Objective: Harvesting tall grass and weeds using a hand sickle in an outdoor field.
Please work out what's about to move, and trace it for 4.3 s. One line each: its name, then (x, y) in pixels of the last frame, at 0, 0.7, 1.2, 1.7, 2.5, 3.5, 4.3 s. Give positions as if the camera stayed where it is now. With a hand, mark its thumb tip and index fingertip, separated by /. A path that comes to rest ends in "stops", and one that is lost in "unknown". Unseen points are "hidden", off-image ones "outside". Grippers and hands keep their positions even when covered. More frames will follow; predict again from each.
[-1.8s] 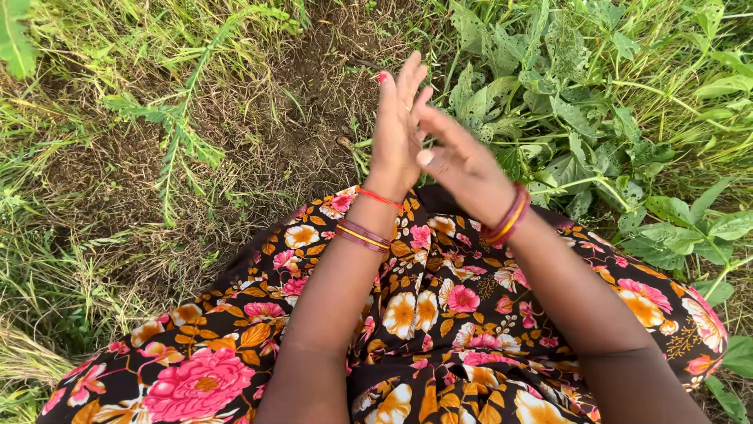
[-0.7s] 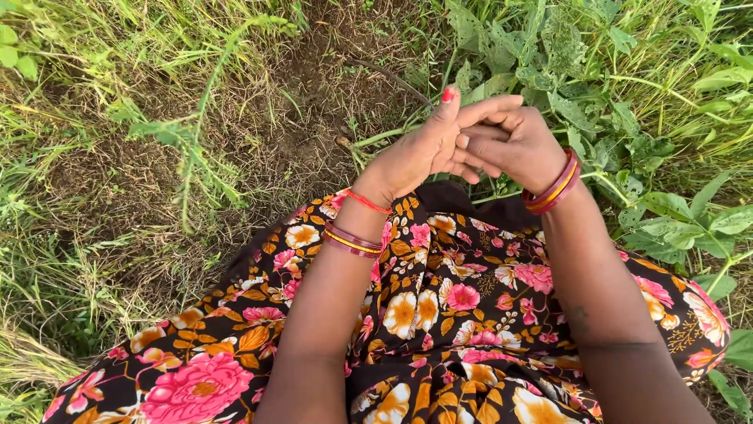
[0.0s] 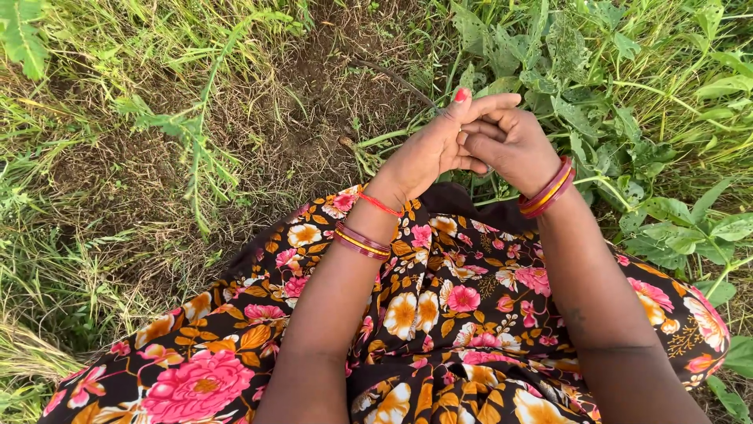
curved hand sickle: (418, 94) (418, 94) (418, 94) (438, 104) (488, 98) (487, 113) (502, 88)
left hand: (460, 94)/(517, 103) (431, 82)/(445, 87) (440, 86)/(443, 106) (402, 77)/(401, 66) (391, 68)/(393, 58) (359, 74)/(366, 79) (290, 63)/(299, 70)
right hand: (469, 139)/(457, 123) (478, 116)/(473, 96) (453, 149)/(458, 119) (448, 149)/(448, 120) (447, 146)/(447, 109) (444, 145)/(440, 116) (446, 142)/(456, 111)

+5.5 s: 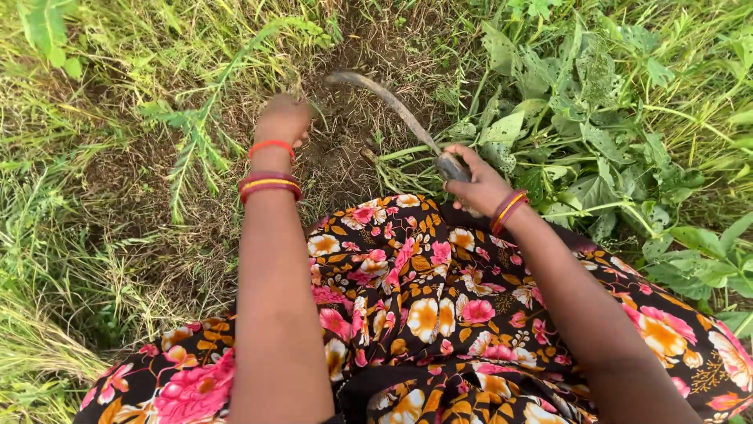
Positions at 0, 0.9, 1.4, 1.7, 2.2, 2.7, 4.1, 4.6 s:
curved hand sickle: (414, 125) (414, 132) (408, 126) (385, 128) (369, 129) (333, 115) (336, 139) (322, 142)
bunch of grass and weeds: hidden hidden hidden hidden hidden (272, 72) (298, 85) (299, 91)
left hand: (303, 102)/(307, 110) (323, 123)/(304, 115) (316, 124)/(309, 125) (301, 134)/(302, 140) (278, 135)/(281, 129) (297, 95)/(291, 87) (300, 109)/(291, 97) (304, 116)/(299, 115)
right hand: (446, 186)/(445, 151) (442, 186)/(441, 153) (438, 182)/(437, 148) (417, 187)/(414, 150) (403, 183)/(399, 155) (366, 174)/(364, 136) (358, 189)/(359, 151) (340, 195)/(342, 150)

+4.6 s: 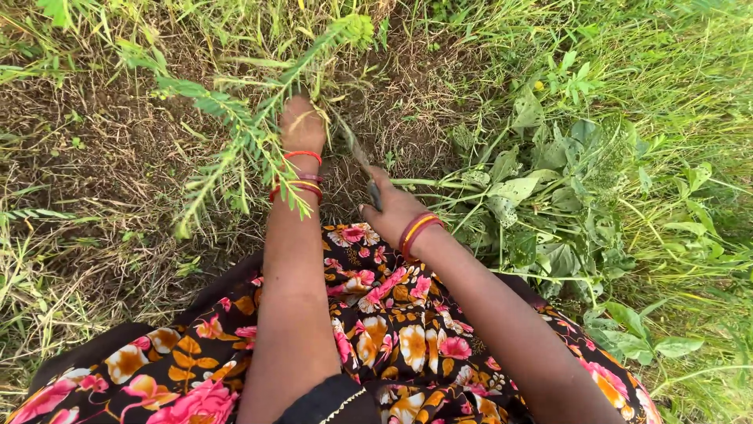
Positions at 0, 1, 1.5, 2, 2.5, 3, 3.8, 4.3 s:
curved hand sickle: (356, 151) (389, 162) (369, 139) (316, 128) (373, 168) (408, 149) (315, 80) (302, 103)
bunch of grass and weeds: (313, 85) (271, 56) (256, 67) (262, 49) (268, 49) (325, 112) (222, 40) (242, 20)
left hand: (312, 111)/(305, 109) (278, 88)/(287, 80) (251, 96)/(247, 85) (252, 86)/(263, 82) (285, 91)/(281, 88) (329, 162)/(319, 141) (247, 81)/(242, 73) (254, 50)/(247, 54)
right hand: (363, 209)/(372, 164) (419, 235)/(415, 190) (390, 206)/(393, 171) (330, 172)/(322, 134) (409, 244)/(403, 201) (428, 227)/(432, 188) (342, 141)/(338, 112) (342, 166)/(327, 128)

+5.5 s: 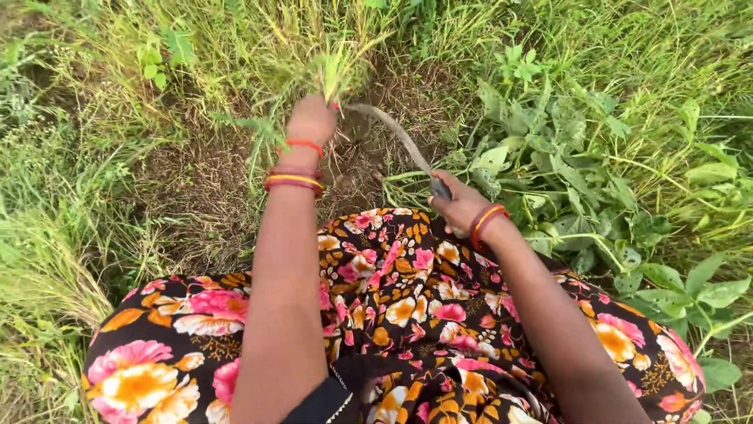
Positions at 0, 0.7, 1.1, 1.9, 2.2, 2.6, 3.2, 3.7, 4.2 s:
curved hand sickle: (409, 145) (423, 153) (468, 140) (433, 65) (440, 37) (396, 24) (404, 8) (411, 37) (417, 50)
bunch of grass and weeds: (331, 77) (421, 54) (418, 27) (425, 27) (428, 27) (350, 7) outside outside (399, 79)
left hand: (336, 106)/(322, 112) (405, 92)/(389, 94) (396, 61)/(389, 57) (395, 62)/(395, 56) (390, 59)/(388, 58) (325, 50)/(324, 33) (330, 26)/(333, 26) (323, 23)/(319, 26) (405, 116)/(405, 133)
right hand: (430, 200)/(432, 175) (439, 202)/(440, 174) (484, 189)/(487, 162) (459, 86)/(460, 65) (464, 62)/(462, 39) (417, 16)/outside outside (436, 46)/(449, 26) (434, 46)/(443, 33)

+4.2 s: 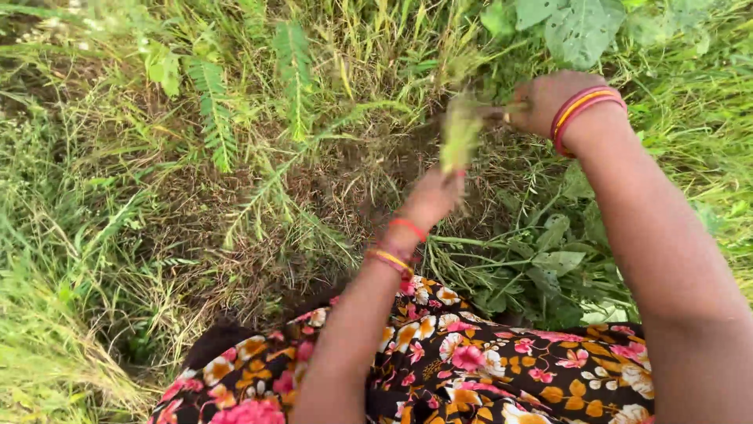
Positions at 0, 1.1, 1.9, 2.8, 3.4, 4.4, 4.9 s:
curved hand sickle: (489, 114) (451, 185) (441, 210) (409, 166) (430, 229) (381, 156) (390, 176)
bunch of grass and weeds: (458, 135) (378, 128) (373, 109) (363, 105) (326, 88) (320, 104) (273, 128)
left hand: (459, 176)/(454, 190) (400, 161)/(374, 152) (364, 138)/(358, 125) (376, 112)/(368, 106) (338, 128)/(335, 124) (333, 120)/(330, 119) (305, 144)/(294, 130)
right hand: (511, 115)/(521, 101) (474, 247)/(474, 216) (470, 284)/(465, 250) (425, 216)/(427, 183) (467, 284)/(463, 246) (394, 204)/(398, 172) (417, 229)/(414, 195)

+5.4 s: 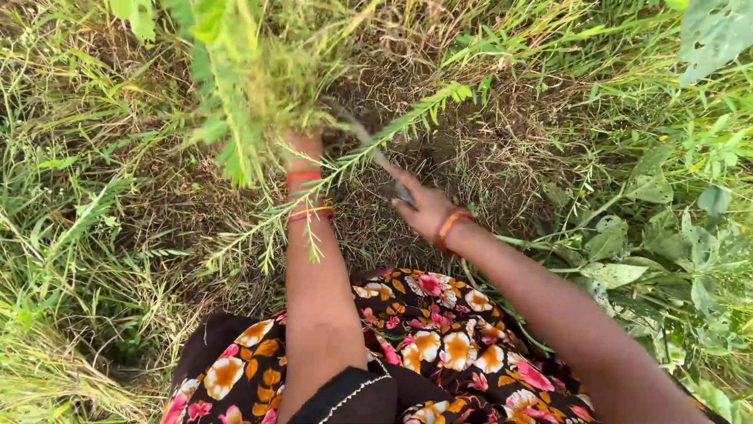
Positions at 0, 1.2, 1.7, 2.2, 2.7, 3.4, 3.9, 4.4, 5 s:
curved hand sickle: (378, 155) (420, 165) (395, 121) (401, 181) (402, 96) (354, 92) (397, 89) (355, 68) (349, 74)
bunch of grass and weeds: (288, 88) (343, 64) (357, 41) (349, 19) (265, 14) outside (226, 7) (217, 17) (245, 24)
left hand: (311, 127)/(297, 122) (345, 94)/(351, 85) (329, 72)/(337, 66) (324, 50)/(323, 35) (305, 68)/(298, 42) (306, 81)/(295, 70) (252, 79)/(243, 75) (247, 58)/(244, 49) (229, 34)/(251, 28)
right hand: (398, 205)/(399, 171) (418, 236)/(433, 197) (397, 162)/(393, 146) (421, 236)/(426, 198) (407, 176)/(418, 130) (378, 162)/(379, 136) (420, 185)/(428, 138) (379, 151)/(385, 116) (384, 137)/(376, 101)

